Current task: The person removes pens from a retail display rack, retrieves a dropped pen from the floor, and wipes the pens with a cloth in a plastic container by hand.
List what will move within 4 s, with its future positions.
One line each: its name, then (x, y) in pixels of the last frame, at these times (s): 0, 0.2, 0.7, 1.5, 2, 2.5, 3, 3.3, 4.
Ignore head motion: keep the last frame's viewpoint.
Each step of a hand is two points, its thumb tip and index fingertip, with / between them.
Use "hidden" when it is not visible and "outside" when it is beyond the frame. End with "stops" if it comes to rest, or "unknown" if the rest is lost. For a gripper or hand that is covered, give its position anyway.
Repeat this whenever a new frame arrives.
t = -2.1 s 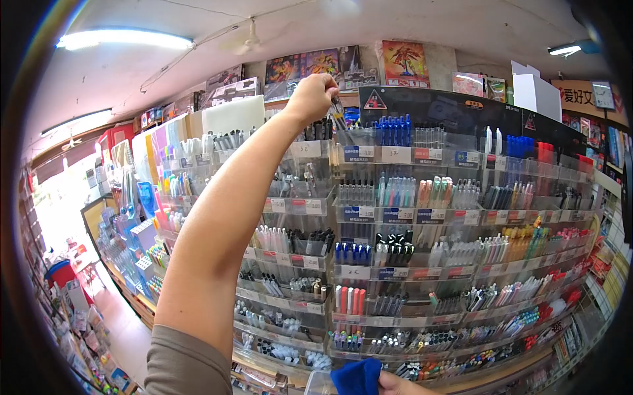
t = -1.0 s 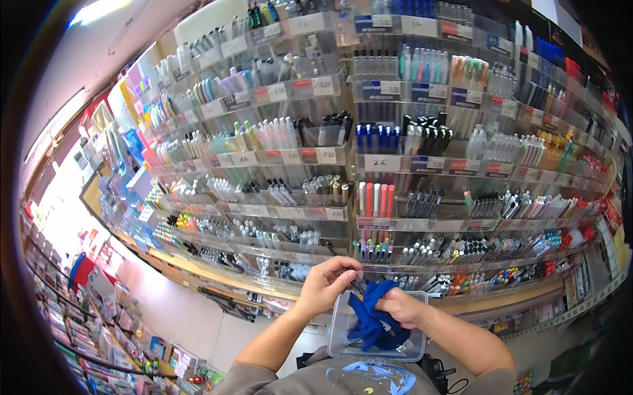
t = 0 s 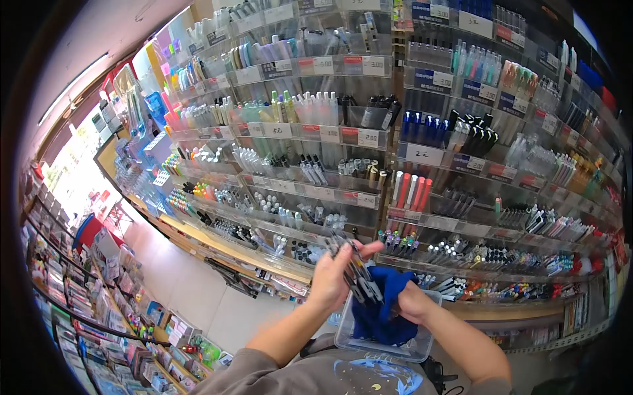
blue cloth: (382, 308) (375, 312) (379, 310) (384, 299) (405, 274) (395, 288) (402, 299) (406, 289) (506, 248)
clear plastic container: (388, 328) (388, 328) (386, 328) (388, 324) (387, 322) (389, 322) (390, 322) (390, 323) (394, 317)
bunch of clear black pens: (358, 272) (358, 269) (359, 271) (380, 294) (388, 312) (386, 317) (381, 304) (386, 310) (385, 319)
left hand: (349, 244)/(361, 245) (362, 258)/(374, 260) (364, 265)/(377, 260) (386, 314)/(393, 316) (391, 329)/(396, 330) (393, 330)/(399, 332) (390, 323)/(397, 325) (395, 324)/(397, 327) (373, 341)/(378, 326)
right hand: (380, 291)/(367, 283) (362, 301)/(357, 300) (369, 311)/(364, 305) (377, 308)/(376, 308) (415, 259)/(409, 255) (396, 284)/(390, 281) (382, 310)/(377, 306) (401, 286)/(395, 286) (562, 230)/(529, 198)

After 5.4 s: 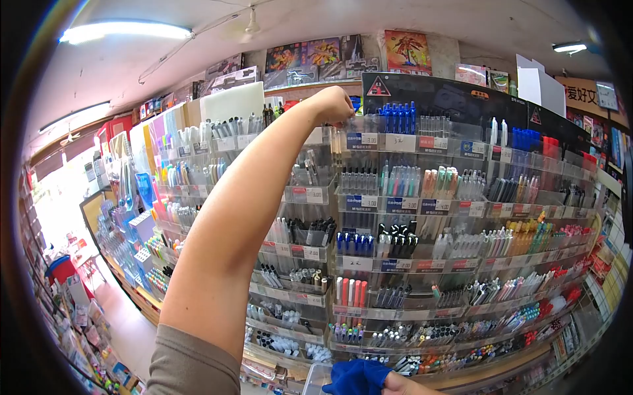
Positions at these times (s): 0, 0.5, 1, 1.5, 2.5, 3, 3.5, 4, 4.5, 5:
blue cloth: (358, 378) (359, 378) (358, 377) (359, 377) (346, 385) (327, 384) (333, 381) (337, 381) (338, 371) (332, 368)
clear plastic container: (322, 381) (323, 381) (323, 380) (341, 391) (334, 393) (334, 394) outside outside stops
bunch of clear black pens: (356, 123) (356, 123) (349, 108) (343, 196) (324, 352) (299, 345) (280, 340) (285, 347) (331, 380) (336, 386)
left hand: (353, 113)/(350, 117) (364, 114)/(356, 118) (345, 86)/(343, 89) (325, 160)/(331, 161) (310, 336)/(317, 324) (316, 349)/(325, 358) (283, 331)/(294, 336) (289, 337)/(295, 345) (339, 390)/outside (342, 391)/outside
right hand: (377, 377)/(341, 376) (379, 376)/(342, 378) (375, 370)/(342, 376) (381, 348)/(351, 358) (340, 381)/(338, 380) (320, 376)/(314, 361) (328, 371)/(323, 373) (338, 368)/(334, 363) (323, 378)/(326, 360) (330, 358)/(329, 363)

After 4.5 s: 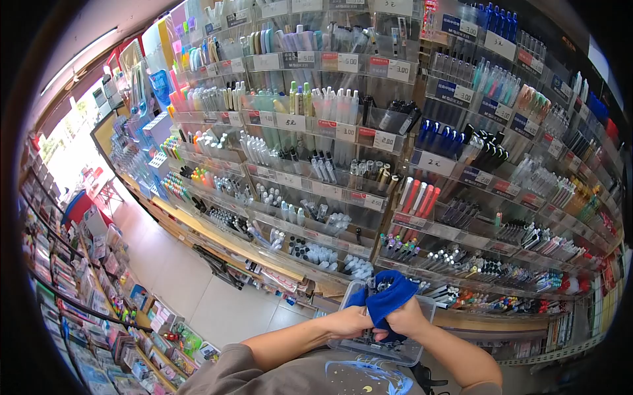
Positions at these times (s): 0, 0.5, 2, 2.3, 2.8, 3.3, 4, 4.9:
blue cloth: (390, 298) (383, 294) (421, 305) (409, 311) (413, 305) (412, 305) (413, 306) (398, 308)
clear plastic container: (382, 324) (381, 325) (380, 327) (372, 320) (368, 309) (367, 310) (368, 311) (371, 326)
bunch of clear black pens: hidden hidden hidden hidden hidden (450, 10) (443, 4) (452, 51)
left hand: (384, 321)/(380, 328) (384, 320)/(375, 331) (417, 203)/(425, 192) outside (470, 3)/(472, 5) outside/(458, 5) outside (394, 21)/(401, 22)
right hand: (373, 305)/(377, 283) (383, 280)/(380, 286) (437, 274)/(408, 280) (421, 286)/(395, 294) (422, 289)/(396, 295) (421, 293)/(396, 298) (421, 298)/(395, 300) (415, 282)/(384, 289)

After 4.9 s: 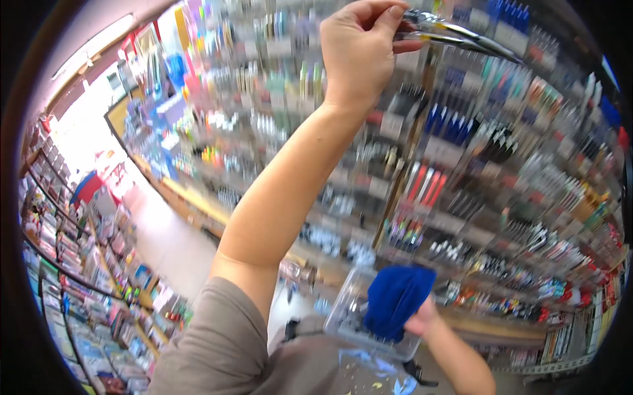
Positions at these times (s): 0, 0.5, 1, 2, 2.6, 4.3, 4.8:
blue cloth: (397, 299) (388, 300) (379, 307) (385, 301) (504, 300) (291, 334) (298, 326)
clear plastic container: (368, 316) (362, 319) (357, 310) (377, 307) (377, 309) (279, 339) (289, 331)
bunch of clear black pens: (457, 36) (381, 298) (383, 259) (382, 337) (387, 308) hidden hidden
left hand: (398, 6)/(406, 8) (387, 270)/(388, 271) (385, 270)/(393, 267) (391, 336)/(398, 328) (381, 314)/(387, 295) (234, 332)/(234, 333) unknown
right hand: (416, 274)/(385, 279) (388, 295)/(385, 281) (381, 295)/(381, 281) (386, 302)/(384, 300) (564, 304)/(551, 269) (292, 337)/(297, 336) unknown

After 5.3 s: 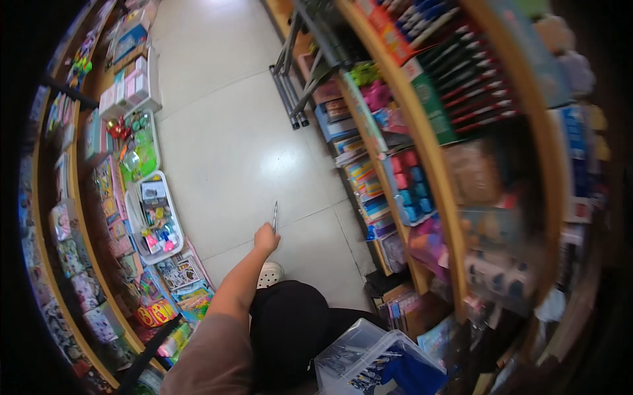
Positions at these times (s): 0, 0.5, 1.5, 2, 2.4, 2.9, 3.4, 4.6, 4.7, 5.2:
single clear black pen: (275, 217) (275, 303) hidden hidden hidden hidden hidden hidden hidden hidden
left hand: (277, 236)/(271, 231) outside unknown

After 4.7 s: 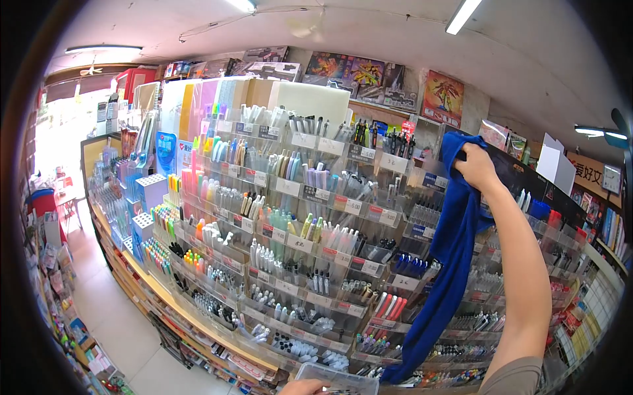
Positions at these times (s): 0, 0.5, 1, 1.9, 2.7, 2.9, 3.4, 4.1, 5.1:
blue cloth: (455, 237) (447, 241) (442, 240) (445, 256) (413, 356) (386, 382) (361, 387) (366, 385) (445, 358)
clear plastic container: (338, 381) (338, 379) (337, 380) (338, 385) outside (333, 392) (333, 393) outside (343, 394)
large bundle of clear black pens: (341, 391) (338, 388) (339, 388) (339, 392) outside (333, 394) (337, 392) outside (351, 389)
left hand: (327, 394)/(329, 388) (328, 390)/(327, 386) (328, 389)/(326, 386) (327, 389)/(327, 386) (318, 382)/(320, 378) (311, 376)/(313, 373) outside/(333, 382) outside/(330, 390) outside/(343, 392)
right hand: (452, 158)/(455, 145) (453, 173)/(446, 168) (435, 171)/(430, 164) (457, 184)/(455, 186) (427, 337)/(426, 336) (405, 363)/(404, 362) outside (364, 392)/(359, 390) (473, 337)/(474, 336)

